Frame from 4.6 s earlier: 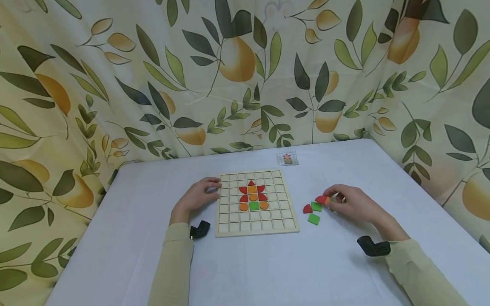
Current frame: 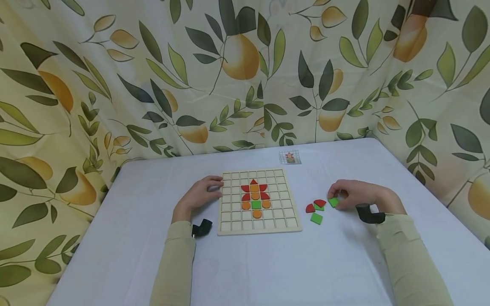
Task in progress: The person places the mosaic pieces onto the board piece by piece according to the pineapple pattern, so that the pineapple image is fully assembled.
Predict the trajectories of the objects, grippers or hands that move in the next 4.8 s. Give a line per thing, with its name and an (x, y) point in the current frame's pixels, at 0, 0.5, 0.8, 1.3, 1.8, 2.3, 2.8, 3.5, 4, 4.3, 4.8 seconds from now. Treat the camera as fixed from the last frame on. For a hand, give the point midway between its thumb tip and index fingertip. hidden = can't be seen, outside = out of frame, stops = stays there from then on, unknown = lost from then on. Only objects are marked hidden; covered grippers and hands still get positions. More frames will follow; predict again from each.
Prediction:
green square mosaic piece: (334, 202) (328, 195) (322, 183) (298, 176) (277, 192) (264, 199) (256, 206) (252, 210) (249, 212) stops
right hand: (341, 203) (335, 196) (328, 184) (306, 178) (284, 193) (271, 200) (263, 207) (259, 212) (255, 213) stops

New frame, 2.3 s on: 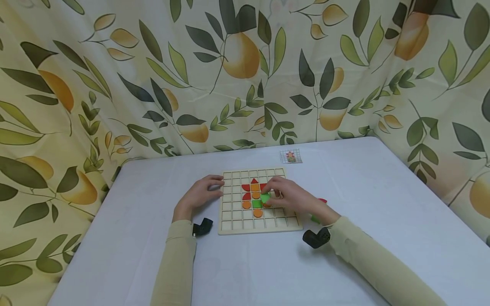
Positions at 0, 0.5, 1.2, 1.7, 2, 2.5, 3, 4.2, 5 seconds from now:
green square mosaic piece: (265, 198) (257, 205) (253, 210) (250, 211) stops
green square mosaic piece: (316, 219) (316, 219) (316, 219) (316, 219) (316, 219) (316, 219) hidden (318, 217) (312, 204)
right hand: (272, 199) (264, 206) (260, 211) (256, 213) (255, 213) (255, 213) (262, 207) (327, 217) (321, 204)

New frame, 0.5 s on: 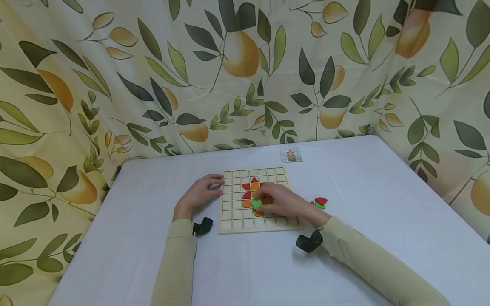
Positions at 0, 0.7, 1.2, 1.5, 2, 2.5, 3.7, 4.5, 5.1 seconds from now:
green square mosaic piece: (257, 204) (253, 209) (250, 211) stops
green square mosaic piece: (318, 217) (318, 217) (318, 217) (318, 217) (318, 217) hidden (319, 217) (312, 203) (301, 196)
right hand: (264, 205) (260, 210) (256, 212) (255, 212) (255, 212) (262, 206) (327, 216) (321, 203) (310, 196)

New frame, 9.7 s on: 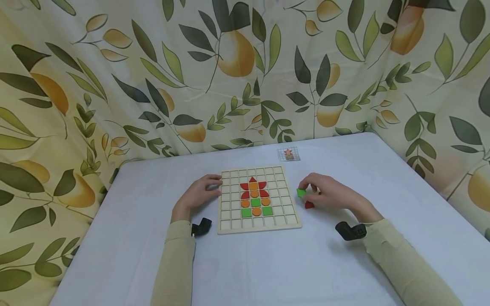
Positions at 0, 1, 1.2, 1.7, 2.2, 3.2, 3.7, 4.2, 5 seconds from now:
green square mosaic piece: (302, 193) (258, 221) stops
red quarter-circle mosaic piece: (309, 205) (309, 205) (309, 205) (309, 205) (309, 205) (309, 203) (296, 208) (287, 210) (272, 217)
right hand: (309, 194) (265, 223) (265, 223) (287, 205) (318, 204) (317, 203) (304, 207) (295, 212) (280, 219)

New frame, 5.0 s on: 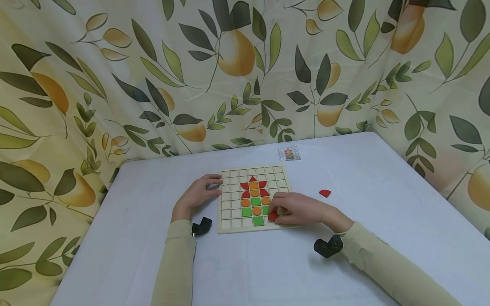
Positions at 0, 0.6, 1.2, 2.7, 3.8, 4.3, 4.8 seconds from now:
red quarter-circle mosaic piece: (325, 193) (325, 193) (325, 193) (325, 193) (322, 193) (316, 191) (311, 193)
right hand: (281, 218) (277, 220) (283, 221) (278, 216) (330, 194) (322, 194) (318, 194)

